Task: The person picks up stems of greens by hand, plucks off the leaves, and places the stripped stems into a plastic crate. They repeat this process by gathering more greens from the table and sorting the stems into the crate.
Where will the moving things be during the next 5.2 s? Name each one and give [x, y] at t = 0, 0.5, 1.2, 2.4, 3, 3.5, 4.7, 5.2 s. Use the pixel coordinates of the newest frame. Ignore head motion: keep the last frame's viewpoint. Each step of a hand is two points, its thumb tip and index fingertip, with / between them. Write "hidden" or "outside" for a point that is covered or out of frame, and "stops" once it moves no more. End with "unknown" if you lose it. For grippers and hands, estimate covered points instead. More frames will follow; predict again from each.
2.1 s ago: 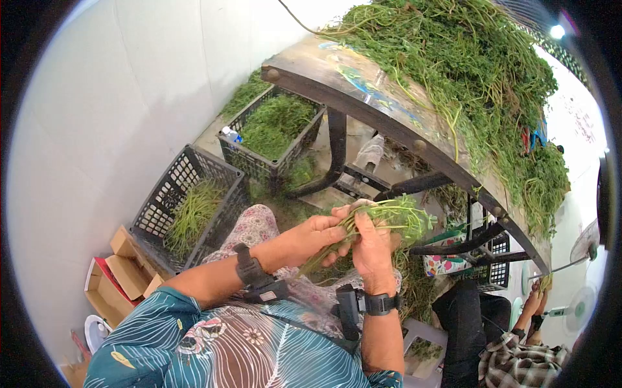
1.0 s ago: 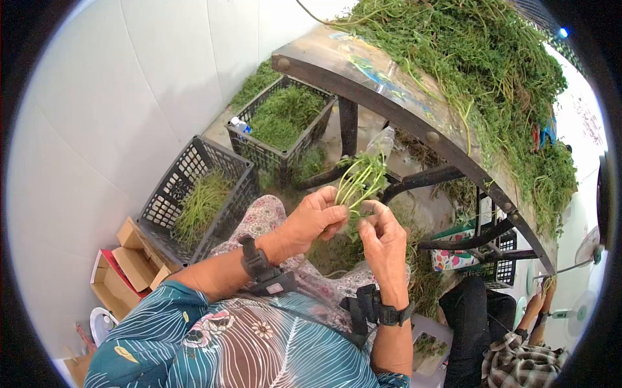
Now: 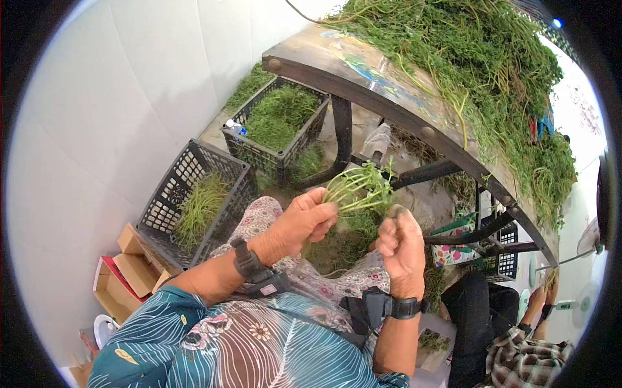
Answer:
bunch of green stems: [354, 192] [350, 202] [342, 216] [350, 210] [353, 211] [350, 201] [339, 197] [350, 206]
left hand: [336, 208]/[337, 205] [344, 226]/[348, 219] [340, 228]/[337, 230] [338, 218]/[337, 225] [350, 223]/[349, 229] [344, 212]/[336, 220] [338, 213]/[335, 215] [338, 216]/[338, 229]
right hand: [401, 212]/[392, 208] [365, 225]/[369, 214] [361, 235]/[360, 222] [398, 232]/[395, 226] [373, 236]/[374, 233] [377, 243]/[372, 237] [356, 253]/[350, 250] [414, 223]/[405, 218]

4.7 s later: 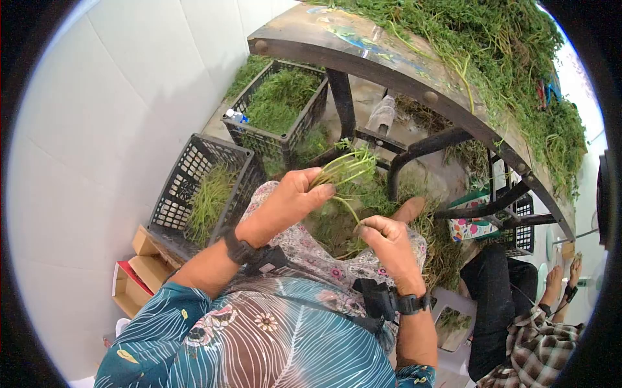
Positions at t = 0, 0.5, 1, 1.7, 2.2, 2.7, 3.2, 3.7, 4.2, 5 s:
bunch of green stems: [340, 173] [352, 181] [354, 185] [349, 191] [346, 191] [342, 193] [342, 195] [348, 202] [341, 204] [340, 203]
left hand: [339, 189]/[338, 192] [340, 192]/[342, 207] [346, 197]/[347, 214] [335, 187]/[338, 192] [336, 193]/[337, 197] [335, 196]/[335, 200] [336, 207]/[334, 212] [339, 214]/[337, 218] [339, 204]/[339, 210] [335, 206]/[332, 213]
right hand: [363, 232]/[358, 229] [424, 195]/[414, 190] [368, 199]/[365, 194] [343, 222]/[337, 216] [387, 210]/[387, 196] [366, 223]/[365, 214] [440, 198]/[437, 192] [377, 218]/[381, 204] [367, 225]/[368, 215] [434, 195]/[427, 198]

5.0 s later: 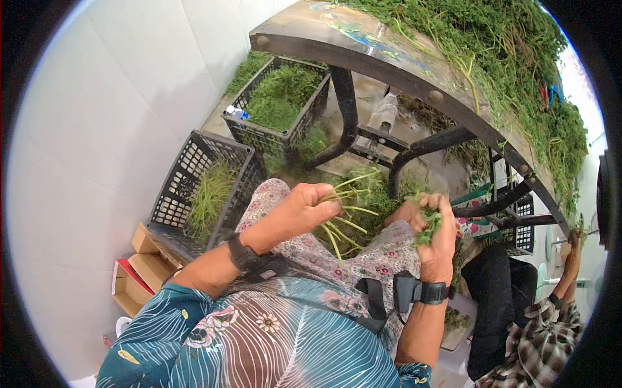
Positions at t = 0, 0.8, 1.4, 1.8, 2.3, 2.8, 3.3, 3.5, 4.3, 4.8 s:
bunch of green stems: [344, 204] [355, 221] [347, 216] [351, 213] [354, 212] [353, 225] [344, 223] [357, 233] [343, 189] [352, 190]
handful of green leaves: [428, 225] [437, 222] [444, 220] [420, 221] [387, 222] hidden hidden hidden [391, 243] [362, 245]
left hand: [339, 206]/[336, 214] [345, 222]/[340, 230] [343, 211]/[333, 222] [347, 219]/[343, 225] [350, 216]/[339, 226] [347, 227]/[342, 232] [336, 221]/[331, 226] [346, 237]/[342, 238] [341, 192]/[342, 196] [347, 202]/[345, 202]
right hand: [438, 196]/[431, 199] [394, 214]/[392, 207] [453, 194]/[443, 193] [363, 221]/[360, 213] [394, 194]/[388, 191] [380, 223]/[380, 207] [387, 233]/[383, 225] [402, 203]/[399, 199] [390, 213]/[379, 207] [355, 210]/[353, 192]

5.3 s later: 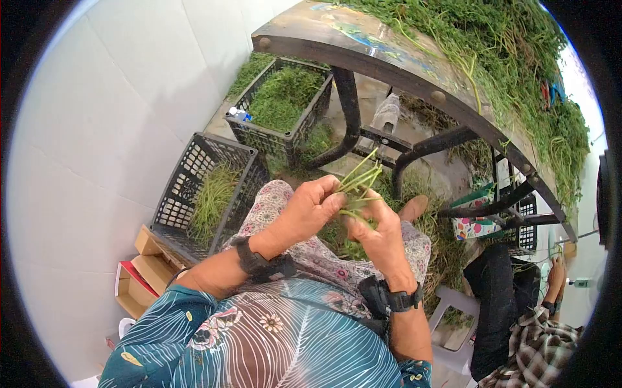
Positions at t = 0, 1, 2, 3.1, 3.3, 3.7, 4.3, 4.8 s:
bunch of green stems: [352, 189] [369, 199] [359, 192] [364, 194] [363, 195] [364, 202] stops
handful of green leaves: [358, 248] [376, 234] [380, 233] [363, 241] [363, 243] [387, 235] [384, 236] [392, 235]
left hand: [348, 195]/[343, 202] [343, 218]/[344, 217] [342, 197]/[343, 201] [349, 203]/[349, 205] [348, 205]/[348, 207] [349, 211]/[349, 214] [351, 214]/[350, 221] [349, 211]/[349, 215]
right hand: [349, 217]/[354, 191] [384, 193]/[377, 191] [388, 193]/[379, 189] [359, 205]/[356, 198] [359, 209]/[353, 202] [388, 201]/[380, 195] [388, 196]/[378, 206] [399, 197]/[389, 205]

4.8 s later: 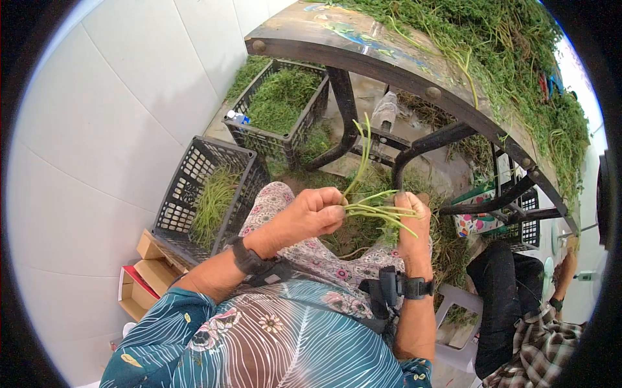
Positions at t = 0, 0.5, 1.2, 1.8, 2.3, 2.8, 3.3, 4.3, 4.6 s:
bunch of green stems: [362, 204] [364, 202] [366, 201] [377, 208] [377, 201] [377, 199] [347, 161] [370, 181] [358, 173]
handful of green leaves: [391, 234] [366, 246] [364, 245] [361, 247] [369, 241] [365, 242] [398, 225] [369, 225] [378, 221]
left hand: [345, 211]/[345, 215] [347, 209]/[346, 215] [346, 214]/[347, 219] [348, 218]/[346, 226] [344, 212]/[336, 229] [345, 216]/[342, 231] [336, 184]/[344, 193] [363, 199]/[368, 208] [352, 194]/[359, 199]
right hand: [396, 195]/[387, 204] [358, 216]/[352, 203] [358, 208]/[351, 200] [352, 212]/[346, 207] [366, 199]/[359, 197] [360, 202]/[353, 198] [406, 191]/[394, 190] [376, 192]/[363, 197] [383, 195]/[375, 195]

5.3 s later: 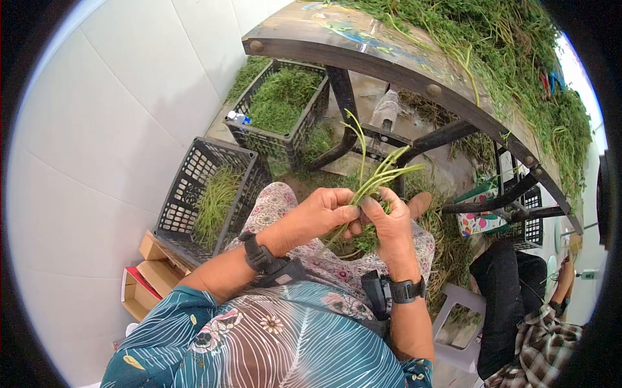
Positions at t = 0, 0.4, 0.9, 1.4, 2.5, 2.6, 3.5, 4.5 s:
handful of green leaves: [369, 233] [370, 234] [370, 237] [370, 237] [364, 237] [365, 237] [367, 237] [360, 243]
left hand: [359, 210]/[365, 215] [359, 216]/[366, 220] [359, 218]/[362, 224] [355, 205]/[360, 209] [350, 214]/[357, 211] [351, 217]/[360, 212] [349, 214]/[354, 221] [343, 201]/[348, 204]

